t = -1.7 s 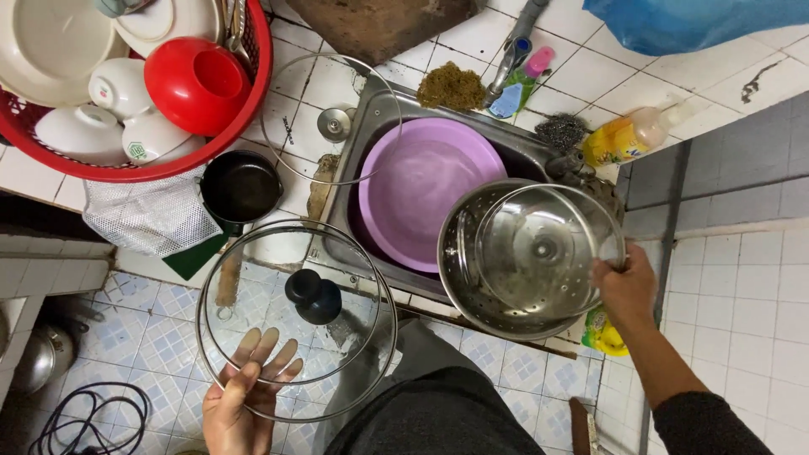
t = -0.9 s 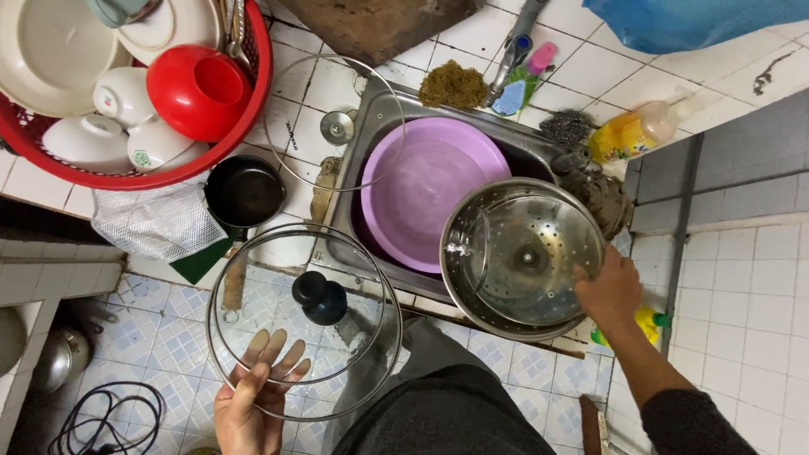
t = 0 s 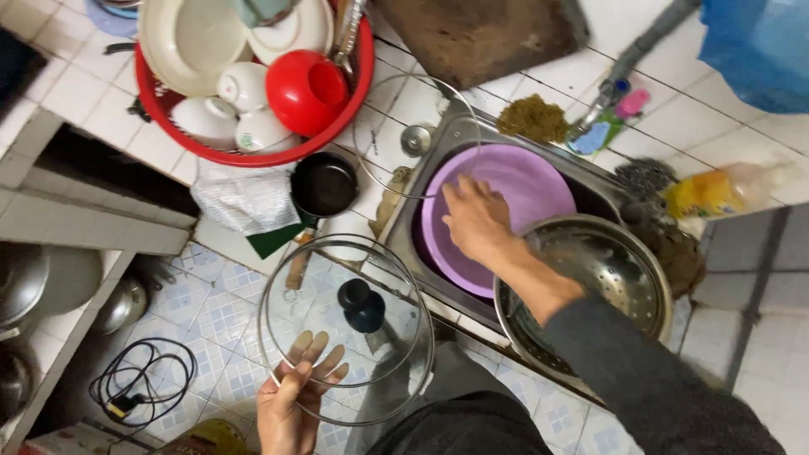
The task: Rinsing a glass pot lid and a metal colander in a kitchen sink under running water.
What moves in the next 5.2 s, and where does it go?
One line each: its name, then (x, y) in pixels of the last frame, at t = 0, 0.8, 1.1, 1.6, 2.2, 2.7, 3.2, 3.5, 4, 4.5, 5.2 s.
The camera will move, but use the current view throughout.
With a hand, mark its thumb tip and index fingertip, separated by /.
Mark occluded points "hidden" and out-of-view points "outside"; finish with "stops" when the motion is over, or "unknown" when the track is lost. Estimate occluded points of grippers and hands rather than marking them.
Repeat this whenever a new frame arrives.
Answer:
glass lid with metal knob: (416, 135) (415, 142) (466, 191) (666, 287) (596, 302) (587, 302) (603, 301) stops
medium glass lid with black knob: (341, 313) (338, 310) (343, 301) (367, 279) (389, 271) (399, 260) (438, 249) (512, 252) (592, 267) (753, 279) (626, 295)
large glass lid with black knob: (346, 334) (347, 332) (346, 321) (364, 301) (384, 294) (390, 284) (426, 272) (490, 276) (554, 285) (581, 283) (644, 265)
left hand: (306, 363)/(312, 338) (307, 360)/(313, 335) (308, 352)/(316, 327) (327, 326)/(334, 303) (348, 317)/(353, 291) (351, 305)/(356, 281) (379, 299)/(384, 266) (444, 298)/(450, 267) (523, 296)/(522, 288) (608, 312)/(603, 293) (658, 307)/(657, 296)
right hand: (450, 216)/(452, 189) (467, 171)/(449, 166) (542, 215)/(536, 219) (766, 337)/(737, 334) (666, 357)/(646, 343) (674, 361)/(648, 336) (597, 340)/(616, 295) (499, 392)/(542, 301) (579, 329)/(578, 313) (793, 316)/(784, 296) (644, 329)/(641, 320)

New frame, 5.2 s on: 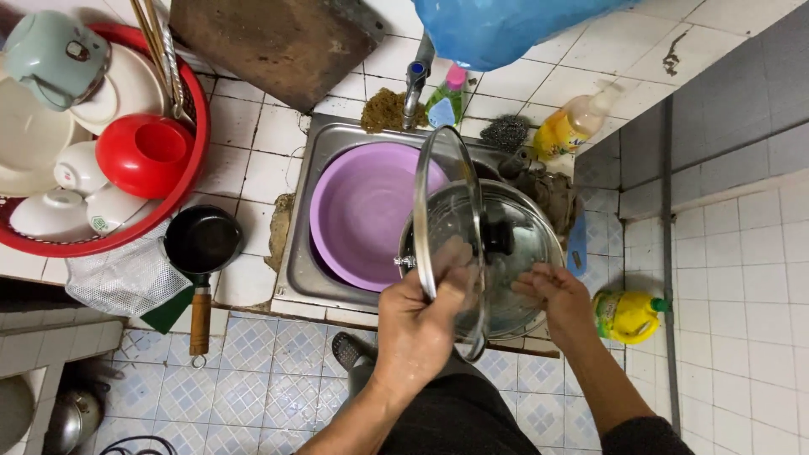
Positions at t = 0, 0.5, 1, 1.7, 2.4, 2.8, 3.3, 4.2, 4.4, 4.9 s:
perforated steel colander pot: (484, 260) (484, 260) (484, 260) (490, 259) (495, 260) (492, 275) (434, 305) outside (277, 419) (292, 343)
medium glass lid with black knob: (496, 257) (485, 259) (485, 259) (481, 259) (478, 266) (471, 286) (387, 346) outside (225, 454) (260, 367)
large glass lid with black knob: (451, 240) (508, 256) (523, 266) (500, 261) (496, 263) (490, 276) (414, 319) outside (246, 434) (272, 354)
left hand: (464, 277)/(477, 263) (453, 289)/(467, 258) (479, 301)/(480, 317) (414, 269)/(388, 248) (407, 254)/(409, 253) (390, 285)/(380, 279) (278, 387)/(297, 359) outside outside (237, 406)/(256, 399)
right hand: (536, 277)/(534, 269) (604, 256)/(571, 258) (603, 260)/(590, 253) (572, 250)/(571, 248) (560, 239)/(553, 246) (549, 246)/(549, 248) (481, 256)/(485, 261) (261, 422)/(275, 409) (263, 386)/(280, 372) (271, 320)/(286, 308)

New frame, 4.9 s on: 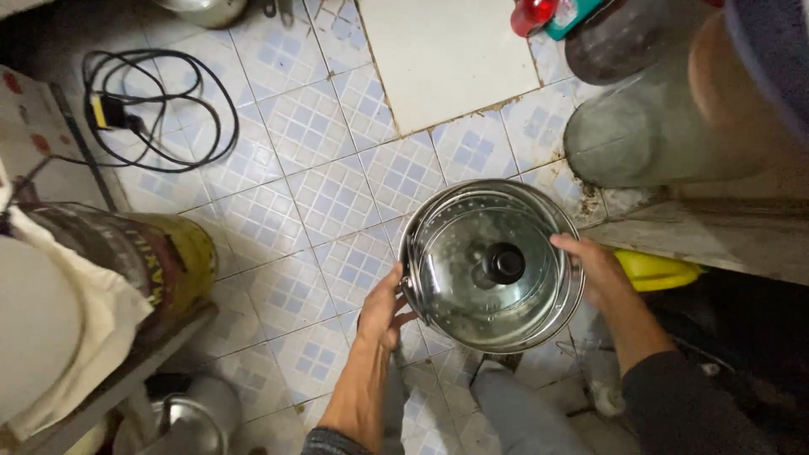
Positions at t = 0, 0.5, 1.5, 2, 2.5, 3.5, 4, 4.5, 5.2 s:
perforated steel colander pot: (490, 267) (514, 211) (542, 197) (540, 200) (542, 202) (541, 199) (525, 211) (521, 213) (549, 206)
medium glass lid with black knob: (489, 270) (510, 216) (538, 203) (537, 209) (538, 211) (537, 209) (507, 227) (502, 232) (553, 214)
large glass lid with black knob: (498, 265) (520, 209) (549, 197) (549, 201) (551, 197) (551, 197) (544, 198) (536, 202) (560, 208)
left hand: (402, 261)/(408, 270) (447, 210)/(450, 215) (485, 181)/(480, 185) (494, 178)/(476, 185) (508, 183)/(490, 182) (522, 208)/(490, 186) (498, 223)/(461, 196) (489, 213)/(464, 200) (525, 154)/(507, 142)
right hand: (551, 236)/(561, 242) (552, 191)/(565, 196) (592, 191)/(608, 193) (552, 210)/(577, 187) (553, 195)/(572, 179) (552, 200)/(573, 185) (560, 192)/(586, 172) (562, 194)/(578, 185) (575, 220)/(589, 200)

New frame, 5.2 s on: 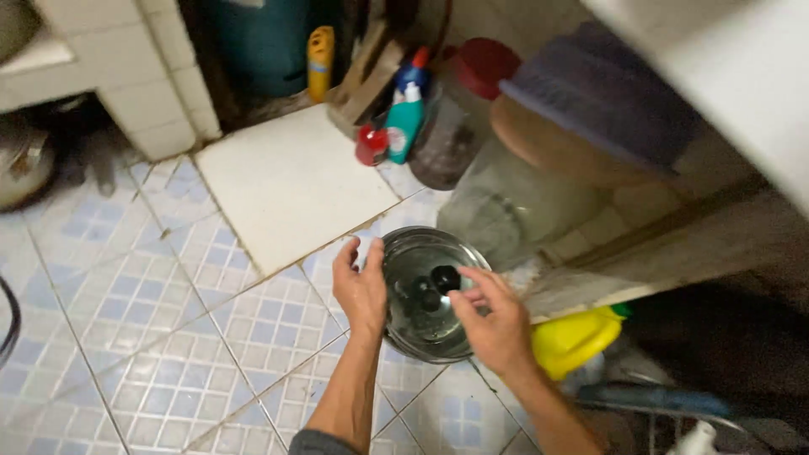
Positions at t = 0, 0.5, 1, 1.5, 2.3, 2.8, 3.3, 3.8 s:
left hand: (375, 242)/(357, 240) outside/(367, 437) unknown
right hand: (455, 296)/(459, 269) outside unknown

